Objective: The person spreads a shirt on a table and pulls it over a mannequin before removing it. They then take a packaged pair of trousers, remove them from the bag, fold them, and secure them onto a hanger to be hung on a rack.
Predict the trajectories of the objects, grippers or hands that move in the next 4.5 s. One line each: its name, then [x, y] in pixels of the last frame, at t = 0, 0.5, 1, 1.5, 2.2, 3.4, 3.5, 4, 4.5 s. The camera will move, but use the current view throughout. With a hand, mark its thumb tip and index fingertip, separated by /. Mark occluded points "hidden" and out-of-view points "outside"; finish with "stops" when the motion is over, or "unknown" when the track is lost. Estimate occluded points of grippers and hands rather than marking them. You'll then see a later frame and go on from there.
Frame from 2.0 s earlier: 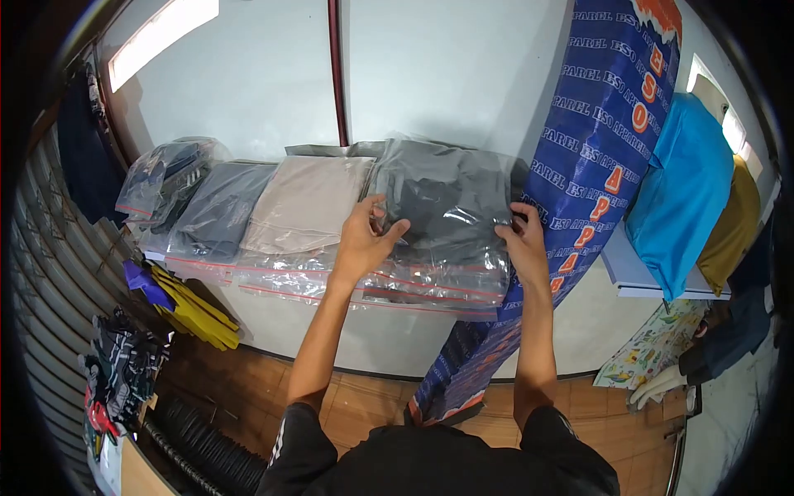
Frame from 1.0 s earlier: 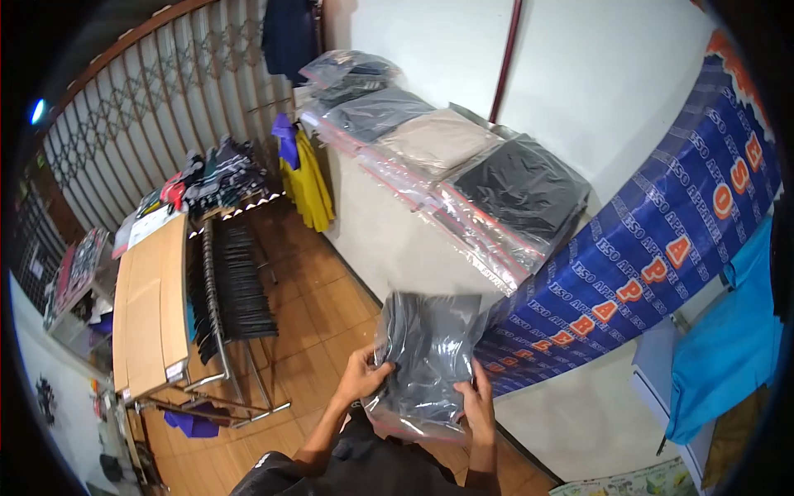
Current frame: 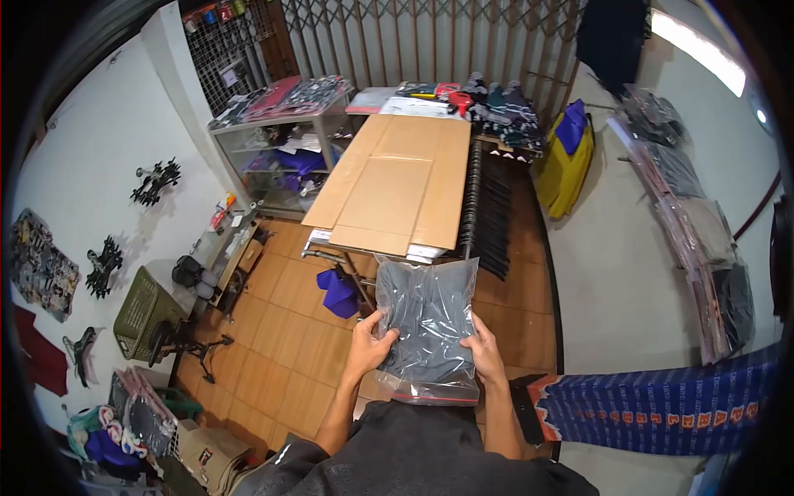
gray trousers: [427, 321] [386, 268] [388, 208] [394, 178] stops
clear zip bag with red seal: [427, 330] [385, 272] [386, 212] [391, 182] [384, 173] stops
left hand: [396, 331]/[393, 311] [356, 272]/[352, 257] [360, 211]/[350, 204] [370, 181]/[360, 176] [351, 190]/[344, 183] [395, 215]/[398, 208] [394, 214]/[397, 208] stops
right hand: [464, 341]/[462, 310] [420, 278]/[420, 256] [413, 222]/[425, 211] [413, 189]/[428, 181] [408, 203]/[419, 202] [402, 218]/[418, 217] [401, 218]/[417, 217] [407, 219]/[408, 222] [404, 220]/[406, 224]

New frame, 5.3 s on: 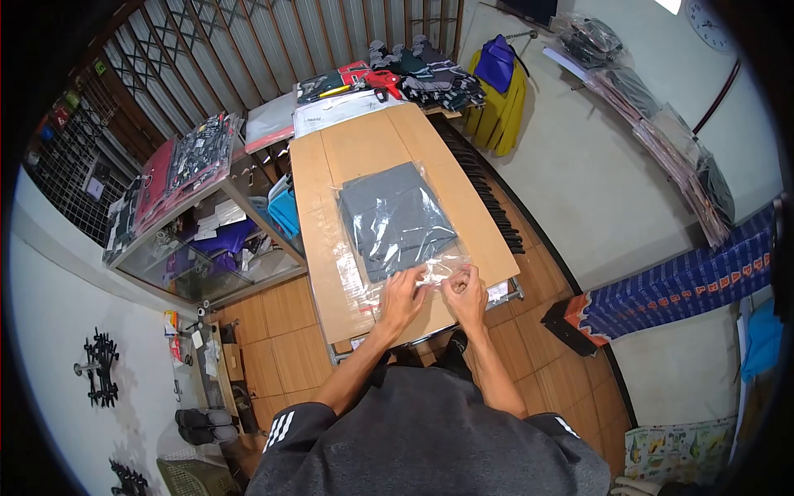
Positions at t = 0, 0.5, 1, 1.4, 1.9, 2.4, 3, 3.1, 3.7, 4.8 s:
gray trousers: [396, 219] [396, 219] [396, 219] [396, 219] [396, 219] [396, 219] [396, 219] [396, 219] [399, 222] [412, 263]
left hand: [426, 286]/[421, 271] [419, 295]/[416, 280] [421, 297]/[418, 291] [392, 265]/[390, 263] [401, 301]/[397, 290] [359, 259]/[354, 250] [394, 293]/[392, 287] [389, 280]/[383, 268] [367, 196]/[341, 185] [331, 181]/[333, 185]
right hand: [449, 281]/[462, 268] [435, 288]/[453, 275] [435, 289]/[451, 277] [437, 292]/[450, 279] [437, 292]/[450, 279] [437, 293]/[448, 278] [429, 293]/[432, 287] [422, 289]/[423, 278] [414, 266]/[410, 258] [421, 315]/[433, 291]

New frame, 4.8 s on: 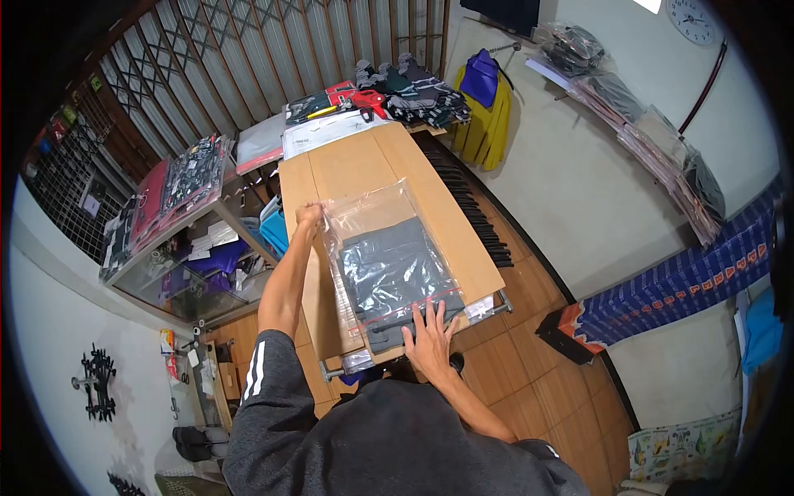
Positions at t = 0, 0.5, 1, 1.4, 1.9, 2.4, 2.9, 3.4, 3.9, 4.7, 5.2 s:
clear zip bag with red seal: [387, 254] [369, 206] [279, 167] [193, 320] [204, 399] [182, 370] [212, 282] [222, 232] [229, 173] [261, 125] [262, 138]
left hand: [318, 202]/[320, 206] [307, 131]/[309, 133] [188, 141]/[196, 139] [100, 350]/[104, 344] [120, 393]/[123, 393] [131, 340]/[130, 336] [166, 316]/[170, 314] [177, 214]/[180, 205] [192, 137]/[197, 138] [229, 97]/[233, 100] [236, 116]/[238, 118]
right hand: [406, 331]/[417, 307] [404, 334]/[418, 306] [405, 336]/[419, 306] [294, 353]/[308, 307] [198, 357]/[199, 354] [148, 345]/[150, 333] [179, 223]/[181, 224] [184, 203]/[188, 201] [246, 146]/[249, 146] [274, 73]/[279, 70] [251, 142]/[255, 132]

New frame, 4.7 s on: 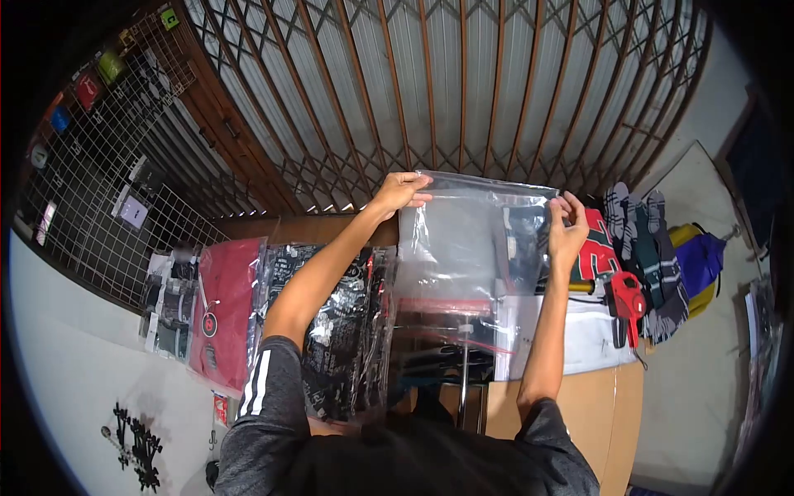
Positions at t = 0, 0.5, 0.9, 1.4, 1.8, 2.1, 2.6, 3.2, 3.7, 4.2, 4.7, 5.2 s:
clear zip bag with red seal: [469, 263] [445, 244] [446, 247] [444, 256] stops
left hand: [427, 178]/[429, 180] [408, 182]/[411, 184] [435, 212]/[428, 191] [431, 321]/[443, 287] [331, 421]/[342, 391] [313, 464]/[320, 446] outside outside outside outside outside outside
right hand: [553, 201]/[562, 196] [443, 289]/[455, 268] [447, 293]/[460, 274] [447, 300]/[465, 281] [426, 369]/[437, 355] [407, 436]/[414, 429] outside outside outside outside outside outside

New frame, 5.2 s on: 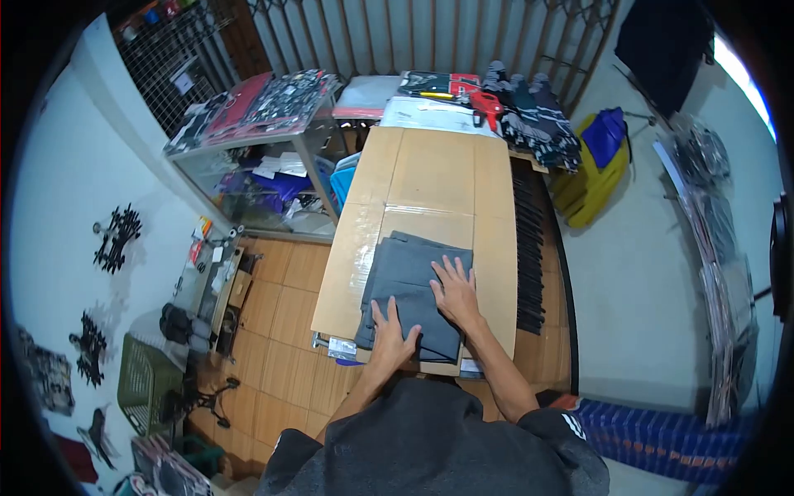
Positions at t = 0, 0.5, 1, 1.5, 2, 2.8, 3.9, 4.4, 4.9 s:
gray trousers: [416, 295] [425, 266] [430, 259] [431, 244] [421, 288] [431, 286] [421, 328] [421, 363] [420, 340]
left hand: [417, 327]/[389, 297] [413, 260]/[411, 235] [417, 235]/[416, 222] [406, 290]/[413, 280] [397, 358]/[407, 340] [428, 215]/[407, 201] [395, 438]/[394, 438] [400, 483]/[399, 482] [390, 466]/[389, 454]
right hand: [434, 284]/[436, 264] [435, 315]/[443, 290] [435, 306]/[440, 284] [468, 305]/[485, 291] [458, 339]/[477, 326] [397, 339]/[423, 315] [462, 424]/[434, 422] [429, 487]/[430, 471] [436, 458]/[434, 451]

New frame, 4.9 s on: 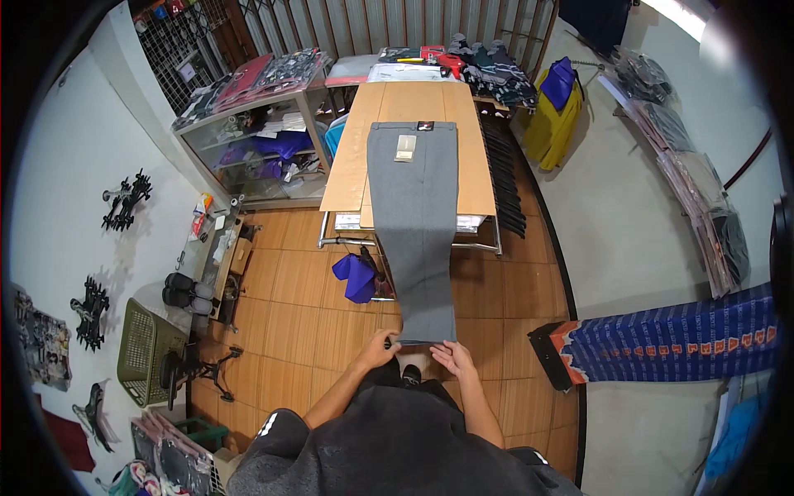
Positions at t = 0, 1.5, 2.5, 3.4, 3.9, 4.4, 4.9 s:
gray trousers: [414, 223] [417, 200] stops
black clip hanger: hidden hidden [87, 321] [84, 321] [125, 323] [186, 298] [261, 311]
left hand: [399, 346]/[397, 336] [241, 395]/[245, 395] [104, 354]/[106, 354] [89, 345]/[89, 349] [118, 338]/[118, 340] [165, 293]/[167, 294] [232, 285]/[235, 279]
right hand: [445, 342]/[442, 339] [296, 323]/[303, 326] [121, 302]/[124, 301] [98, 294]/[102, 290] [154, 303]/[160, 302] [236, 300]/[242, 305] [319, 347]/[324, 355]

